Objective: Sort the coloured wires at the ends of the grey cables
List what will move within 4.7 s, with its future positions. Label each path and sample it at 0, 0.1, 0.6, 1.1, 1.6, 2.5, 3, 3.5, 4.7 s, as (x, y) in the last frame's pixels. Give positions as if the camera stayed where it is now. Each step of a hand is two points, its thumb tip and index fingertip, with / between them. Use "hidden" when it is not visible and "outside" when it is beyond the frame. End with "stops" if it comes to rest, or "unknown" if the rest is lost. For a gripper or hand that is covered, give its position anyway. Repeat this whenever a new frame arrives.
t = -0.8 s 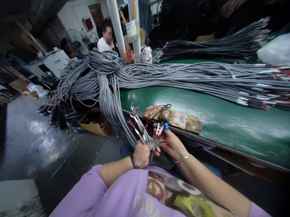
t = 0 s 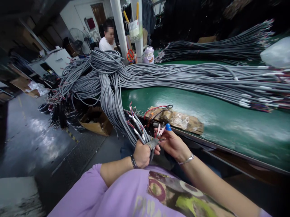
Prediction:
bunch of grey cables with coloured wire ends: (141, 133) (142, 133) (142, 135) (149, 138) (143, 136) (137, 136) (140, 136) (137, 136) (141, 132)
left hand: (159, 137)/(157, 143) (160, 137)/(156, 143) (159, 141)/(156, 146) (165, 153)/(160, 155) (158, 143)/(156, 148) (153, 140)/(150, 144) (157, 146)/(155, 149) (154, 142)/(153, 148) (156, 142)/(153, 144)
right hand: (165, 124)/(155, 130) (164, 124)/(155, 130) (167, 125)/(159, 131) (155, 146)/(157, 149) (160, 147)/(160, 147) (153, 140)/(158, 144) (149, 143)/(155, 146) (152, 141)/(156, 145) (165, 128)/(159, 134)

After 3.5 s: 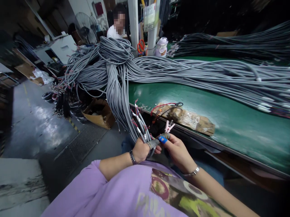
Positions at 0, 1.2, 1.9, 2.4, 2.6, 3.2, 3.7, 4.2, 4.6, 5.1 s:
bunch of grey cables with coloured wire ends: (143, 131) (147, 127) (155, 126) (149, 129) (150, 127) (150, 129) (148, 128) (148, 127) (148, 130) (149, 130)
left hand: (160, 139)/(158, 144) (164, 139)/(159, 140) (171, 139)/(166, 140) (169, 138)/(165, 141) (170, 136)/(165, 139) (169, 140)/(164, 142) (167, 135)/(163, 139) (167, 136)/(163, 139) (167, 142)/(163, 146) (167, 142)/(162, 145)
right hand: (159, 137)/(162, 141) (174, 125)/(165, 131) (175, 121)/(165, 129) (175, 121)/(166, 128) (175, 121)/(161, 128) (177, 120)/(166, 125) (176, 121)/(165, 126) (176, 120)/(165, 124) (168, 137)/(166, 140) (169, 138)/(165, 140)

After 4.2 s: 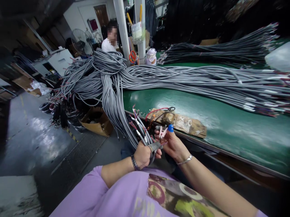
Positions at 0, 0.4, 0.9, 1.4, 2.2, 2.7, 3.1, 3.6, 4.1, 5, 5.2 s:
bunch of grey cables with coloured wire ends: (143, 134) (143, 136) (144, 136) (146, 137) (138, 137) (137, 138) (136, 137) (140, 134) (146, 132) (146, 132) (145, 134)
left hand: (161, 142)/(159, 145) (162, 147)/(159, 152) (161, 147)/(158, 151) (163, 151)/(159, 151) (155, 144)/(154, 147) (154, 144)/(154, 148) (153, 142)/(152, 147) (156, 145)/(154, 148) (162, 142)/(160, 146) (162, 144)/(159, 147) (161, 145)/(159, 149)
right hand: (169, 125)/(159, 130) (162, 142)/(161, 145) (163, 144)/(160, 145) (156, 145)/(160, 148) (152, 141)/(151, 143) (152, 142)/(156, 145) (154, 141)/(156, 145) (168, 132)/(160, 138) (169, 128)/(163, 138) (170, 126)/(161, 130) (169, 126)/(161, 132)

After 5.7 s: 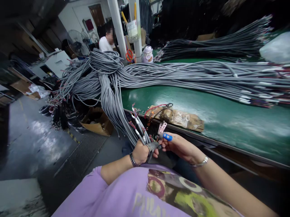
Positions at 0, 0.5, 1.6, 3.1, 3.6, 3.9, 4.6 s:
left hand: (159, 141)/(157, 145) (160, 143)/(157, 149) (161, 137)/(159, 142) (156, 139)/(154, 143) (158, 136)/(156, 141) (160, 135)/(158, 141) (159, 138)/(157, 141)
right hand: (163, 135)/(160, 138) (157, 141)/(159, 137) (165, 123)/(157, 127) (168, 123)/(161, 130) (167, 123)/(161, 130) (165, 121)/(159, 127) (167, 124)/(160, 129)

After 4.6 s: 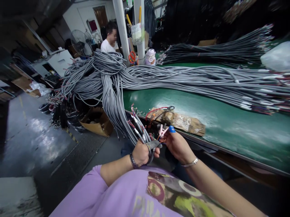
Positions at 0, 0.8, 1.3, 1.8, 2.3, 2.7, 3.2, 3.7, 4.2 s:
bunch of grey cables with coloured wire ends: (141, 133) (143, 134) (150, 137) (143, 135) (138, 135) (142, 132) (143, 132) (140, 134) (143, 134)
left hand: (160, 140)/(157, 143) (160, 142)/(158, 144) (167, 154)/(160, 157) (159, 143)/(157, 146) (154, 140)/(154, 144) (160, 138)/(159, 143) (162, 140)/(160, 143) (159, 140)/(158, 144) (162, 138)/(159, 144)
right hand: (168, 126)/(161, 131) (171, 127)/(160, 134) (156, 149)/(159, 151) (160, 144)/(161, 147) (162, 137)/(165, 142) unknown

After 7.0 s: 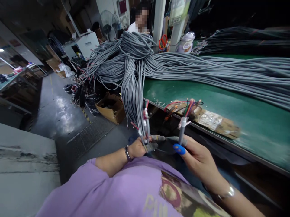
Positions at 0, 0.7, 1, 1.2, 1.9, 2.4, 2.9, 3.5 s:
bunch of grey cables with coloured wire ends: (145, 131) (164, 128) (174, 127) (168, 128) (106, 114) (151, 124) (156, 125) (165, 128)
single grey cable: (182, 133) (181, 138) (181, 140) (181, 141) (188, 150) (171, 146) (169, 148) hidden
left hand: (158, 147)/(163, 142) (179, 148)/(175, 141) unknown
right hand: (173, 146)/(168, 147) (166, 146)/(169, 147) (167, 142)/(174, 149) (172, 144)/(172, 146) (187, 154)/(186, 153) (171, 149)/(169, 151) (172, 150)/(168, 155) (172, 139)/(174, 142)

